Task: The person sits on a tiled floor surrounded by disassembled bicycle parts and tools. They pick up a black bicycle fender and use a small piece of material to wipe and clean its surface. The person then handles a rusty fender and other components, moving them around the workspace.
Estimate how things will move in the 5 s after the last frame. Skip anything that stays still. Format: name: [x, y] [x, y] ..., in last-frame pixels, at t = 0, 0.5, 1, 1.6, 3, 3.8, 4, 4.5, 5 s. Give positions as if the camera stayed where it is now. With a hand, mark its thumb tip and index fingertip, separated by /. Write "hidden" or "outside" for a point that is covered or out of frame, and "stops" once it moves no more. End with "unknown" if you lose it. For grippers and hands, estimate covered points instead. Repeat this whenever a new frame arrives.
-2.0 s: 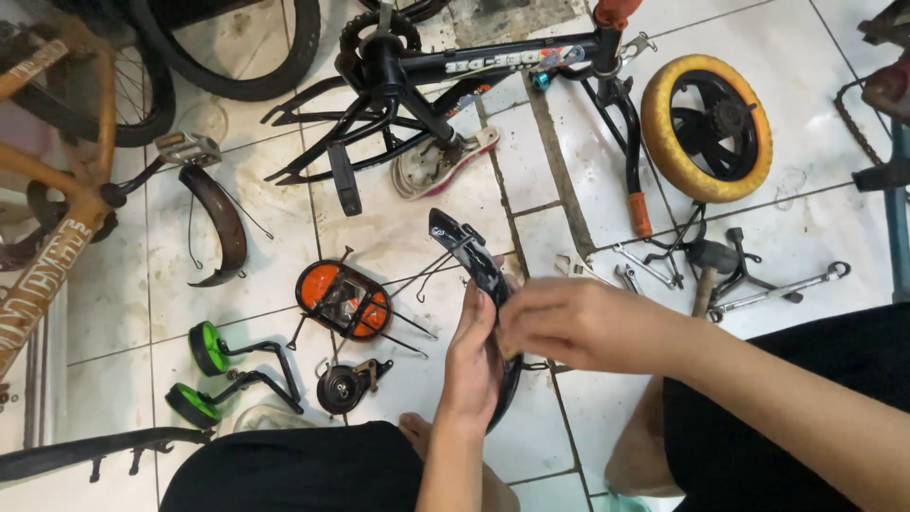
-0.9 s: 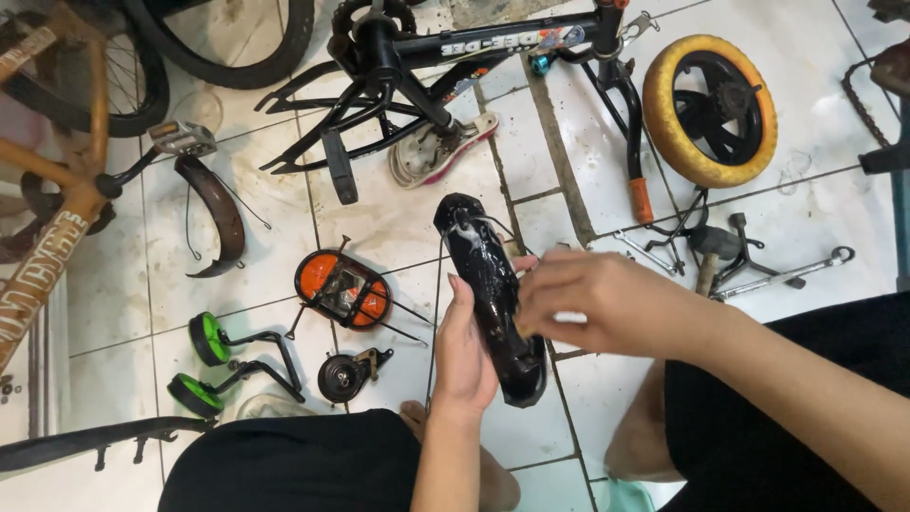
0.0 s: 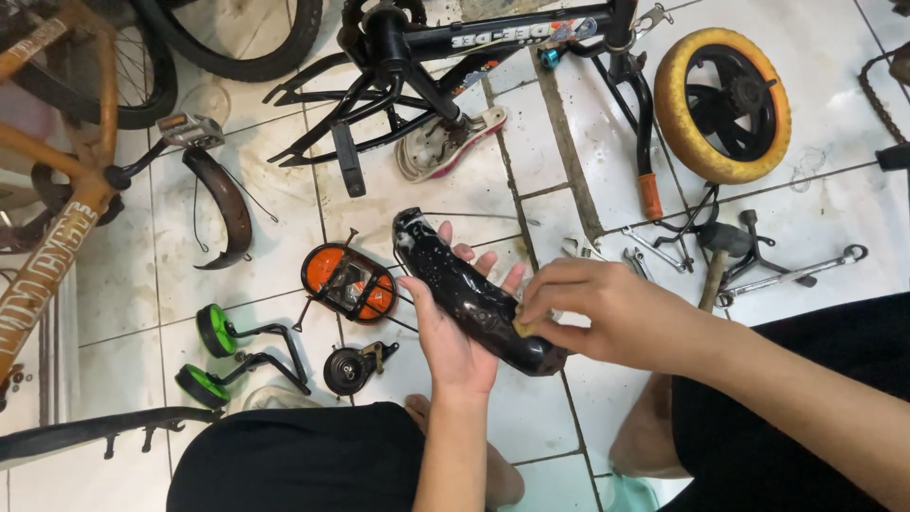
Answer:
black bicycle fender with rusty underside and wire stays: [473, 300] [450, 309] [435, 313] [431, 310] [439, 300] [467, 281] [470, 281] [468, 284] [449, 285]
small yellow sponge piece: [525, 324] [527, 354] [526, 355] [513, 337] [500, 326] [504, 342] [507, 321] [496, 333] [514, 349]
left hand: [390, 273]/[442, 223] [356, 295]/[402, 243] [344, 309]/[377, 259] [337, 321]/[377, 276] [367, 306]/[426, 258] [407, 275]/[478, 245] [406, 275]/[485, 247] [406, 279]/[473, 245] [394, 277]/[434, 254]
right hand: [539, 327]/[537, 331] [535, 352]/[543, 359] [536, 351]/[542, 361] [526, 338]/[521, 346] [506, 322]/[516, 335] [507, 335]/[517, 349] [518, 326]/[516, 334] [503, 334]/[508, 340] [516, 348]/[535, 352]

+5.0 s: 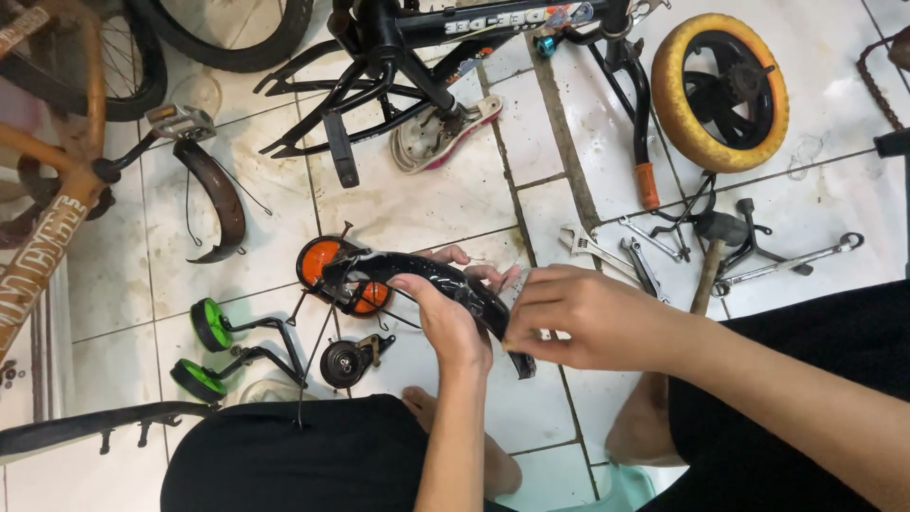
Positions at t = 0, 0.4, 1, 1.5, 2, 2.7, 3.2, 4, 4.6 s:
black bicycle fender with rusty underside and wire stays: [444, 280] [451, 280] [451, 281] [452, 286] [460, 287] [485, 281] [503, 318] [496, 327] [495, 321]
small yellow sponge piece: [509, 343] [506, 325] [520, 349] [514, 334] [511, 341] [524, 322] [522, 301] [500, 297] [502, 283]
left hand: [388, 273]/[428, 249] [391, 260]/[425, 254] [377, 261]/[418, 247] [370, 269]/[431, 237] [388, 267]/[461, 238] [517, 311]/[532, 292] [445, 294]/[519, 291] [456, 269]/[527, 295] [456, 265]/[512, 293]
right hand: [511, 341]/[529, 345] [514, 332]/[523, 338] [531, 350]/[536, 354] [521, 338]/[529, 340] [518, 341]/[523, 345] [532, 321]/[530, 325] [531, 304]/[527, 305] [516, 291]/[505, 295] [505, 277]/[507, 270]

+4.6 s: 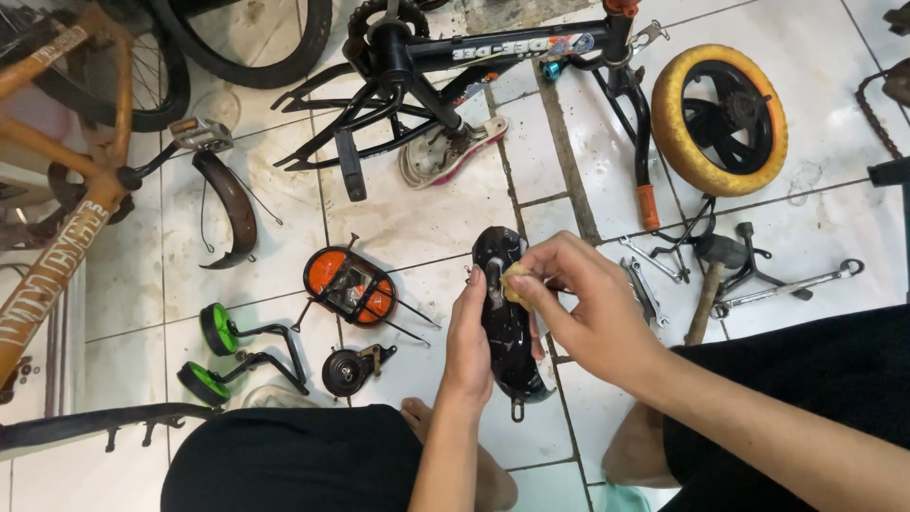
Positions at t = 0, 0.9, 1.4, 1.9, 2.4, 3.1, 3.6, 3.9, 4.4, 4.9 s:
black bicycle fender with rusty underside and wire stays: [506, 321] [489, 314] [463, 320] [415, 323] [396, 319] [391, 312] [420, 311] [480, 308] [510, 310] [517, 311]
small yellow sponge piece: [516, 283] [517, 270] [526, 264] [552, 241] [564, 230] [552, 225] [554, 219] [560, 224] [548, 256] [546, 259]
left hand: [471, 267]/[523, 296] [444, 269]/[495, 282] [397, 268]/[472, 300] [344, 279]/[411, 294] [329, 284]/[398, 294] [323, 278]/[393, 286] [359, 276]/[429, 291] [437, 277]/[487, 289] [483, 288]/[513, 274] [495, 290]/[512, 274]
right hand: [518, 278]/[521, 271] [515, 284]/[507, 260] [529, 275]/[516, 257] [552, 250]/[540, 234] [558, 243]/[550, 218] [550, 247]/[547, 243] [547, 242]/[552, 232] [557, 234]/[561, 203] [544, 268]/[533, 244] [543, 270]/[532, 253]

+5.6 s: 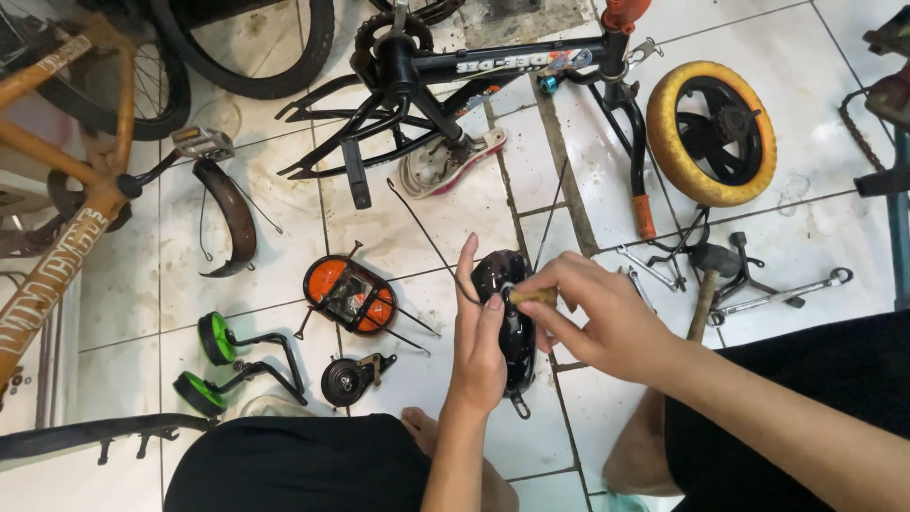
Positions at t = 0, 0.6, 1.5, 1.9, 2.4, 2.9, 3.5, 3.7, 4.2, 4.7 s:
black bicycle fender with rusty underside and wire stays: [513, 326] [506, 323] [503, 338] [500, 334] [506, 350] [528, 339] [525, 343] [523, 354] [390, 425] [472, 336]
small yellow sponge piece: [533, 296] [530, 276] [533, 274] [529, 278] [520, 317] [526, 287] [555, 267] [545, 307] [579, 230] [582, 224]
left hand: [498, 296]/[473, 237] [482, 289]/[459, 232] [449, 279]/[456, 227] [470, 285]/[479, 232] [530, 361]/[529, 257] [553, 355]/[550, 303] [536, 348]/[556, 321] [537, 354]/[542, 344] [522, 358]/[544, 335] [482, 371]/[503, 350]
right hand: [527, 309]/[519, 300] [535, 271]/[518, 266] [534, 267]/[523, 262] [537, 276]/[528, 265] [521, 322]/[509, 310] [541, 298]/[536, 284] [555, 277]/[554, 270] [544, 319]/[539, 309] [579, 240]/[587, 234] [584, 236]/[594, 230]

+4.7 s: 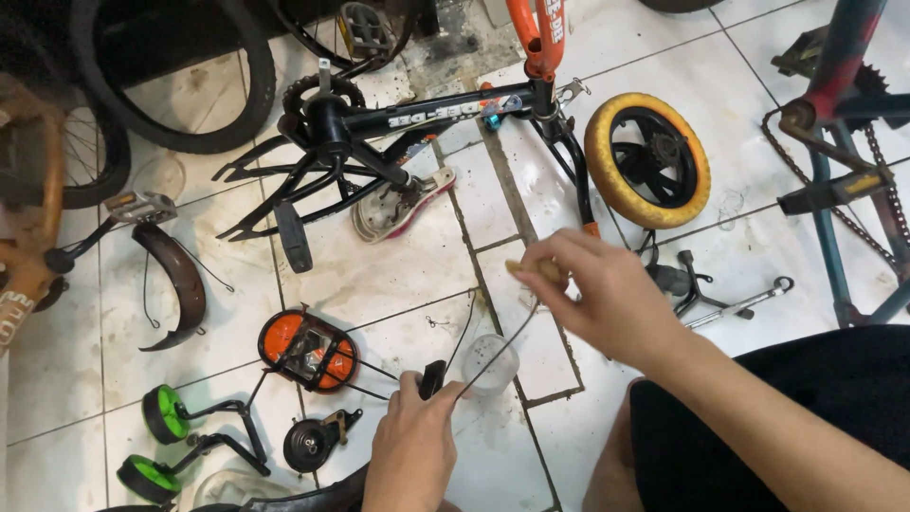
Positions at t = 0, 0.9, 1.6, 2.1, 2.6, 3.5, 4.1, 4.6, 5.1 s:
black bicycle fender with rusty underside and wire stays: [431, 381] [319, 481] [318, 476] [345, 483] [357, 474] [362, 354] [366, 341] [365, 356] [379, 343]
small yellow sponge piece: [518, 267] [519, 256] [467, 293] [478, 291] [477, 319] hidden hidden hidden hidden
left hand: [443, 417]/[463, 393] [416, 368]/[429, 351] [415, 361]/[415, 347] [434, 361]/[433, 351] [419, 347]/[414, 313] [338, 313]/[350, 312] [396, 339]/[371, 343] [339, 345]/[304, 305] [331, 346]/[300, 305]
right hand: [520, 280]/[529, 273] [519, 267]/[528, 249] [471, 312]/[476, 302] [481, 303]/[480, 287] [481, 332]/[485, 325] [498, 349]/[488, 354] [502, 354]/[505, 357] [508, 359]/[512, 332] [501, 359]/[501, 354]

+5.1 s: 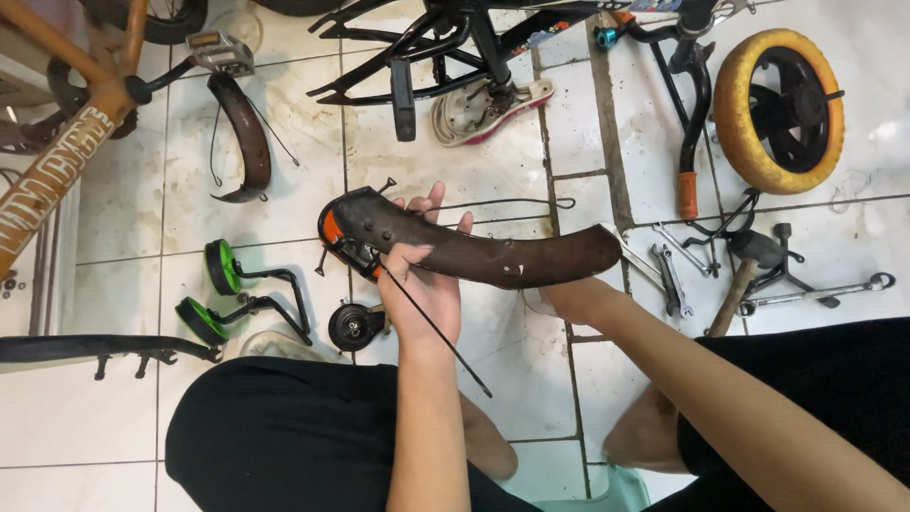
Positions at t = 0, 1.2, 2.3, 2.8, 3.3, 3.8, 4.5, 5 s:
black bicycle fender with rusty underside and wire stays: [476, 257] [475, 293] [507, 306] [513, 308] [523, 331] [553, 362] [570, 372] [568, 370]
small yellow sponge piece: hidden hidden hidden hidden [603, 269] [540, 275] [554, 295] hidden
left hand: [427, 250]/[398, 199] [425, 238]/[471, 207] [426, 217]/[505, 221] [436, 219]/[515, 221] [457, 215]/[526, 224] [506, 225]/[566, 241] [533, 237]/[589, 257] [540, 238]/[586, 253]
right hand: [559, 304]/[558, 299] [559, 291]/[549, 288] [565, 294]/[556, 283] [564, 288]/[551, 286] [595, 281]/[587, 262] [547, 280]/[547, 277] [560, 300]/[572, 309] [567, 323]/[581, 335]

